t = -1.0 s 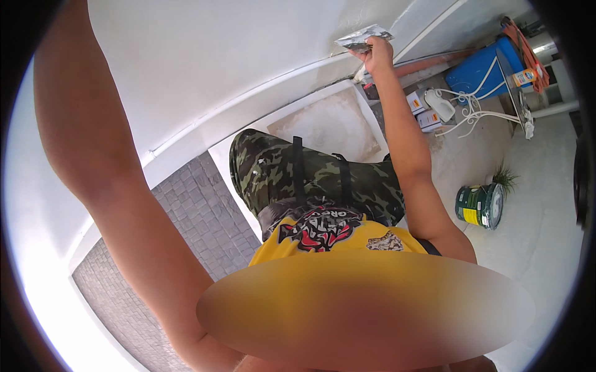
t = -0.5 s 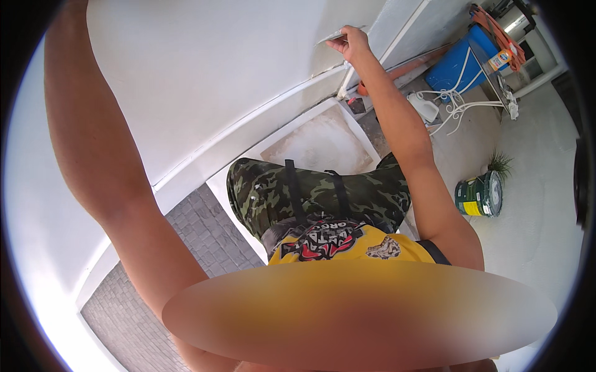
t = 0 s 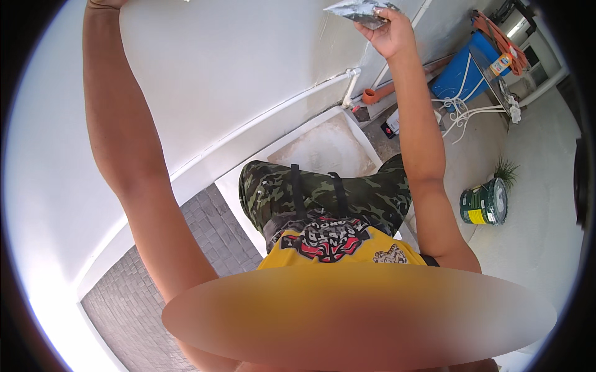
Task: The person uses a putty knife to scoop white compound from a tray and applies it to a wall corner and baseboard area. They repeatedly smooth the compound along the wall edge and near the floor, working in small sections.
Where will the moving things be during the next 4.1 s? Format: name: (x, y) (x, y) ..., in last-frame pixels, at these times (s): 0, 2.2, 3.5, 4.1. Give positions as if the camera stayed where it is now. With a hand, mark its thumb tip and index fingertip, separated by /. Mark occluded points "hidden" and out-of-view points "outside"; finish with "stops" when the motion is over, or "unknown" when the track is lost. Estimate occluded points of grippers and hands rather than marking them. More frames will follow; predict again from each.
rectangular metal putty scraper: (361, 12) (343, 5) hidden (328, 57)
right hand: (377, 5)/(371, 1) (351, 13)/outside outside (334, 63)/(324, 44)

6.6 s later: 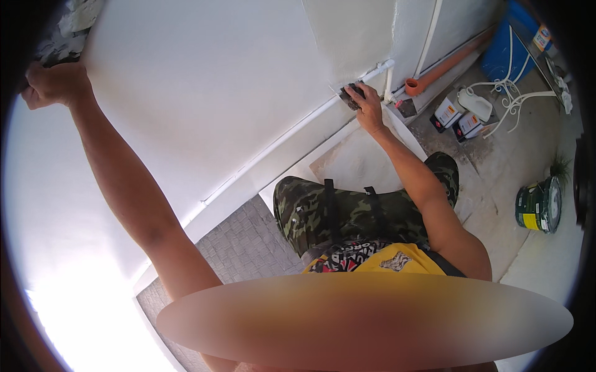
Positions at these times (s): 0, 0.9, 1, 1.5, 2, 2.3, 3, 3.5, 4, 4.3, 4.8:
rectangular metal putty scraper: (350, 96) (348, 32) outside outside (336, 49) (339, 128) (358, 65) (367, 28) (346, 172) (356, 93) outside
metal plate loaded with white putty: hidden (284, 186) (297, 209) (299, 217) (299, 217) (305, 186) (302, 213) (297, 206) (315, 168) (294, 197) (307, 203)
right hand: (359, 100)/(347, 85) (385, 48)/(346, 18) outside outside (348, 59)/(325, 41) (342, 137)/(328, 121) unknown

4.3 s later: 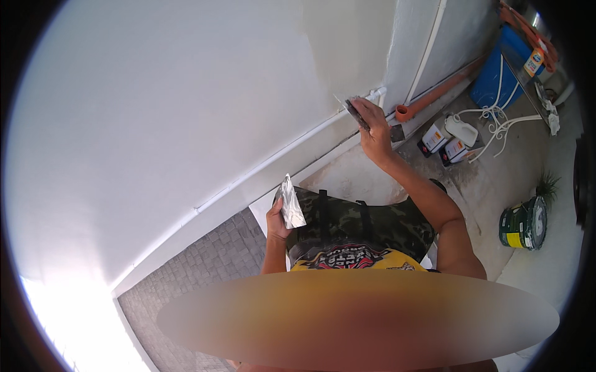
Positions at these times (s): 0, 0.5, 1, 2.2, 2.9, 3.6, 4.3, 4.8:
rectangular metal putty scraper: (354, 113) (324, 30) (331, 8) (329, 182) (331, 51) (333, 56) (339, 91) (343, 113)
metal plate loaded with white putty: (291, 203) (301, 210) (297, 209) (303, 176) (277, 181) (292, 191) (286, 194) (271, 182)
left hand: (281, 198)/(288, 190) (291, 205)/(300, 200) (290, 204)/(299, 199) (294, 175)/(302, 171) (263, 176)/(272, 166) (277, 183)/(283, 170) (269, 186)/(275, 173) (255, 178)/(266, 167)
right hand: (362, 121)/(353, 101) (336, 43)/(308, 25) (346, 21)/outside (340, 189)/(321, 179) (344, 59)/(318, 52) (348, 53)/(323, 47) (349, 13)/outside (350, 120)/(337, 105)

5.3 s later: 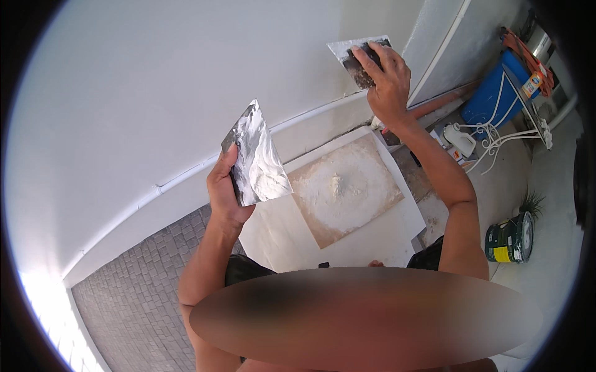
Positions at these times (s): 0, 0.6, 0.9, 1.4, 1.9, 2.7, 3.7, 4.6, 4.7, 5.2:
rectangular metal putty scraper: (360, 60) (354, 75) outside (350, 71) (349, 47) (370, 10) (375, 49) (422, 27) (430, 11) (397, 10)
metal plate loaded with white putty: (256, 156) (274, 163) (276, 157) (281, 165) (286, 167) (284, 162) (253, 154) (269, 153) stops
left hand: (232, 144)/(249, 133) (246, 150)/(259, 135) (252, 144)/(264, 130) (253, 152)/(265, 135) (258, 153)/(270, 136) (259, 150)/(270, 133) (232, 143)/(247, 134) (243, 143)/(259, 132) stops
right hand: (374, 78)/(352, 54) (368, 82)/(349, 63) (390, 1)/outside (362, 79)/(343, 59) (357, 61)/(338, 40) (379, 10)/outside (388, 64)/(379, 39) (421, 39)/(421, 23) (430, 22)/(432, 6) (404, 21)/outside

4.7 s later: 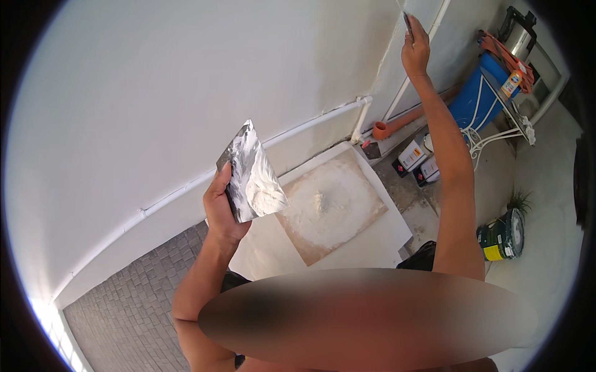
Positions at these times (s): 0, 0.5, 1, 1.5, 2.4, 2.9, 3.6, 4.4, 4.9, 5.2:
rectangular metal putty scraper: (407, 21) (374, 24) (376, 62) (353, 94) (296, 177) (336, 54) (313, 168) (290, 193) (289, 179) (303, 192)
metal plate loaded with white putty: (250, 174) (253, 173) (257, 175) (257, 175) (245, 173) (251, 182) (228, 172) (236, 177) (232, 171) (221, 161)
left hand: (226, 164)/(242, 153) (227, 163)/(243, 152) (228, 165)/(244, 152) (227, 165)/(241, 150) (225, 167)/(237, 159) (222, 172)/(234, 159) (205, 164)/(213, 154) (224, 164)/(230, 159) (214, 168)/(225, 160) (198, 163)/(203, 147)
right hand: (407, 32)/(409, 17) (381, 34)/(376, 13) (384, 74)/(380, 54) outside (307, 178)/(283, 166) (343, 66)/(326, 45) (315, 171)/(303, 157) (299, 204)/(280, 201) (303, 185)/(278, 168) (311, 174)/(297, 176)

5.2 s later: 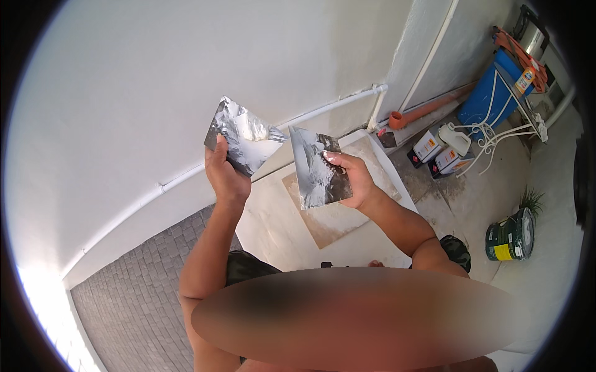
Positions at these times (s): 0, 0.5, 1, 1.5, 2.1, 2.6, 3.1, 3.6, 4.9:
rectangular metal putty scraper: (319, 167) (312, 153) outside outside outside outside outside hidden (274, 175)
metal plate loaded with white putty: (242, 136) (261, 143) (261, 148) (267, 150) (269, 147) (268, 149) (266, 147) (265, 146) (258, 152)
left hand: (221, 136)/(225, 123) (239, 139)/(248, 130) (235, 139)/(245, 128) (241, 139)/(250, 129) (246, 137)/(255, 127) (243, 139)/(252, 130) (242, 139)/(249, 128) (240, 137)/(246, 127) (244, 151)/(257, 147)
right hand: (328, 150)/(315, 152) (321, 157)/(305, 139) outside (404, 10)/outside unknown

